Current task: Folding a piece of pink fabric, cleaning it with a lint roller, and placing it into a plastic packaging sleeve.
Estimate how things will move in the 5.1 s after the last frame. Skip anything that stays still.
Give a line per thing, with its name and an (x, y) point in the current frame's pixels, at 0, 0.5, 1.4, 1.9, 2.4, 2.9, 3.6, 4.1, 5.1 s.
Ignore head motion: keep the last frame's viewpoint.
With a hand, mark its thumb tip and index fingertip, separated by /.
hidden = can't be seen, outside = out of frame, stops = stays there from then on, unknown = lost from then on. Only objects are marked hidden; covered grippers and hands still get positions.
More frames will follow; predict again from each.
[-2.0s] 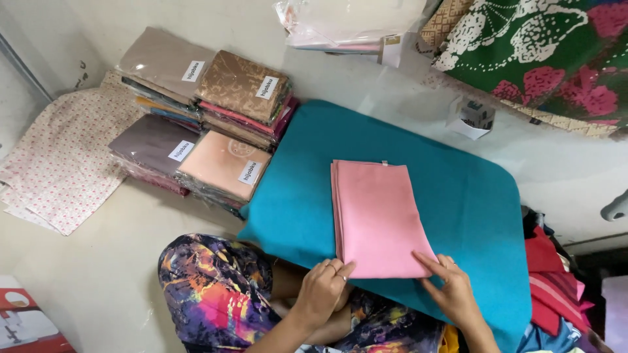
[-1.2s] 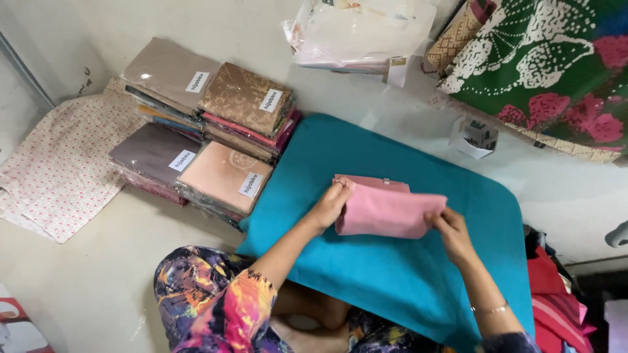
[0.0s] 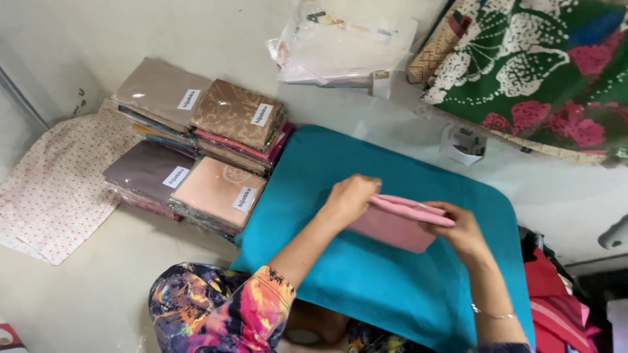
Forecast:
pink fabric: (400, 220) (432, 270) (434, 269) (434, 269) (434, 269) (434, 269) (434, 269) (434, 269) (433, 263)
clear plastic sleeve: hidden hidden (359, 33) (390, 252) (325, 235) (327, 233) (322, 231) (324, 229) (324, 214)
left hand: (369, 202)/(375, 193) (400, 241)/(398, 236) (379, 56)/(357, 56) (410, 261)/(389, 257) (312, 206)/(309, 208) (301, 215)/(272, 173) outside/(375, 352) (356, 265)/(351, 257) (334, 241)/(346, 227)
right hand: (424, 228)/(425, 204) (484, 318)/(467, 304) (449, 311)/(440, 307) (382, 279)/(401, 250) (381, 273)/(398, 247) (362, 262)/(383, 232) (364, 258)/(369, 244) (370, 263)/(379, 245) (423, 282)/(424, 276)

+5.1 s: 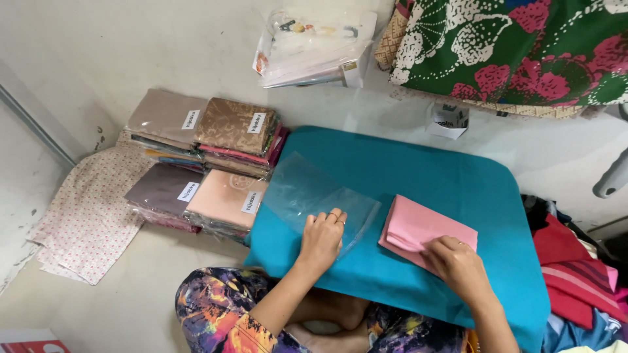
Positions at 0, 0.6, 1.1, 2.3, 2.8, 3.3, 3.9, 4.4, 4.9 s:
pink fabric: (429, 235) (426, 236) (427, 232) (405, 266) (399, 252) (403, 246) (401, 245) (396, 251) (395, 271)
clear plastic sleeve: (322, 204) (319, 198) (323, 193) (329, 197) (346, 203) (324, 195) (332, 187) (330, 194) (331, 205)
left hand: (334, 228)/(344, 214) (326, 241)/(336, 225) (329, 230)/(342, 216) (346, 250)/(373, 231) (354, 247)/(377, 222) (344, 247)/(371, 229) (342, 222)/(331, 221) (362, 232)/(361, 220) (360, 244)/(352, 240)
right hand: (422, 255)/(423, 249) (429, 255)/(426, 238) (439, 242)/(435, 233) (413, 265)/(412, 263) (406, 261)/(409, 253) (371, 251)/(367, 244) (373, 242)/(358, 223) (421, 261)/(434, 250) (416, 281)/(413, 270)

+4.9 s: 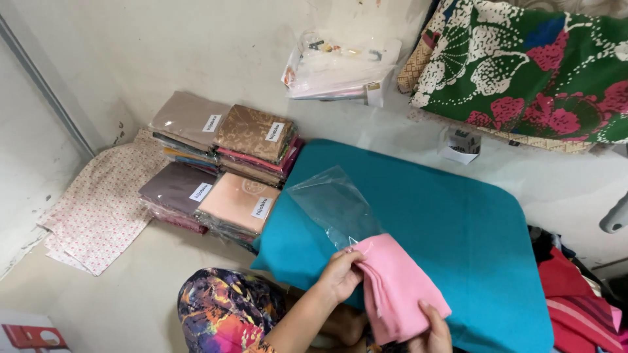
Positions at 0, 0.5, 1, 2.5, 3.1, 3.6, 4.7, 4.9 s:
pink fabric: (398, 286) (386, 294) (382, 297) (346, 262) (336, 257) (336, 249) (360, 234) (359, 234)
clear plastic sleeve: (339, 216) (333, 231) (350, 252) (331, 246) (328, 245) (326, 239) (357, 233) (356, 230)
left hand: (365, 257)/(358, 253) (358, 275)/(352, 261) (373, 305)/(371, 295) (338, 289)/(350, 289) (353, 313)/(348, 297) (366, 260)/(369, 240) (347, 282)/(338, 272) (346, 283)/(341, 272)
right hand: (418, 299)/(416, 288) (402, 317)/(390, 303) (394, 311)/(389, 301) (365, 287)/(362, 273) (342, 277)/(344, 262) (363, 274)/(361, 249) (369, 283)/(368, 270) (361, 273)/(360, 257)

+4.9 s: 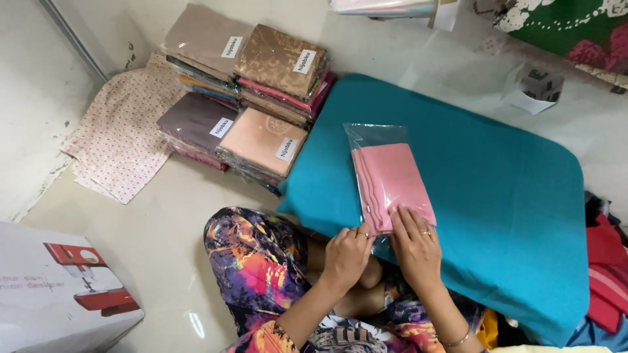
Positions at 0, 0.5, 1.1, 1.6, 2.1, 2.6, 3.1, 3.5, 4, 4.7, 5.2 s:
pink fabric: (391, 188) (385, 176) (380, 166) (378, 172) (377, 173) (395, 154) (379, 172) (379, 174) (378, 166) (382, 173) (382, 173)
clear plastic sleeve: (389, 184) (384, 188) (384, 182) (379, 188) (378, 190) (410, 153) (391, 186) (389, 188) (396, 187) stops
left hand: (372, 237)/(367, 226) (366, 239)/(360, 236) (367, 238)/(364, 232) (369, 243)/(366, 234) (366, 237)/(362, 232) (395, 250)/(394, 229) (402, 227)/(403, 212) (395, 174)/(384, 146) (427, 209)/(423, 171) (424, 209)/(419, 175) (423, 207)/(417, 178)
right hand: (391, 230)/(392, 214) (380, 214)/(370, 189) (376, 206)/(364, 188) (356, 210)/(350, 179) (371, 257)/(373, 207) (454, 157)/(445, 147) (444, 212)/(430, 208) (447, 219)/(438, 224) (552, 129)/(542, 125) (530, 92)/(530, 102) (526, 89)/(528, 85)

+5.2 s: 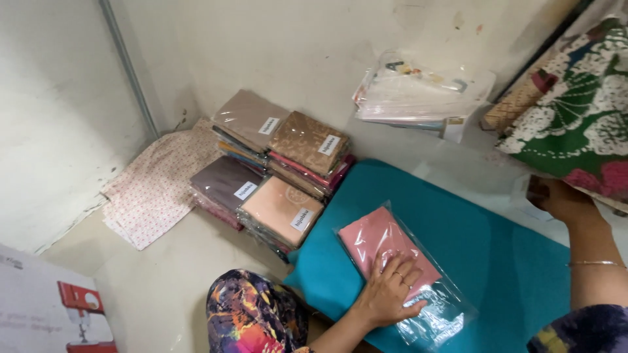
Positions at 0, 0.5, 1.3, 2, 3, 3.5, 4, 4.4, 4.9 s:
pink fabric: (389, 255) (389, 255) (389, 255) (389, 255) (394, 274) (392, 270) (472, 291) (474, 231) (418, 272)
clear plastic sleeve: (402, 276) (396, 272) (396, 270) (404, 283) (403, 291) (408, 291) (501, 270) (481, 215) (415, 293)
white brand label card: hidden (548, 198) (454, 344) (390, 255) (377, 240) (375, 240) (431, 308) hidden hidden
left hand: (426, 303)/(422, 270) (437, 352)/(460, 331) (440, 333)/(451, 317) outside/(478, 334) (393, 276)/(386, 244) (439, 296)/(443, 290) (482, 268)/(473, 244) (452, 206)/(455, 201) (375, 324)/(383, 316)
right hand: (530, 195)/(532, 191) (563, 193)/(570, 181) (452, 345)/(450, 335) (403, 286)/(395, 256) (422, 296)/(418, 270) outside (531, 307)/(557, 283) (519, 247)/(531, 247) (438, 349)/(437, 337)

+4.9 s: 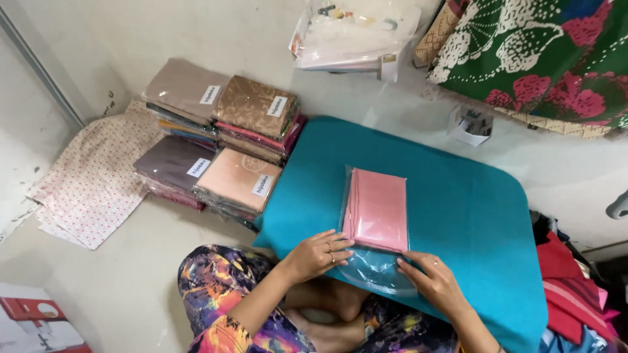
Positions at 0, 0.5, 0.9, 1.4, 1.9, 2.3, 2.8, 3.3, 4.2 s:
clear plastic sleeve: (377, 228) (374, 214) (374, 214) (375, 214) (374, 210) stops
left hand: (346, 263)/(352, 254) (345, 220)/(339, 234) (346, 215)/(348, 216) (345, 213)/(343, 214) (344, 215)/(344, 208) (343, 216)/(343, 206) (343, 215)/(345, 204) (340, 220)/(347, 211) (351, 237)/(355, 222)
right hand: (402, 271)/(399, 260) (404, 245)/(398, 244) (408, 234)/(404, 234) (407, 231)/(418, 215) (352, 198)/(356, 180) (351, 199)/(354, 181) (352, 198)/(355, 180) (358, 194)/(362, 179) (399, 251)/(398, 240)

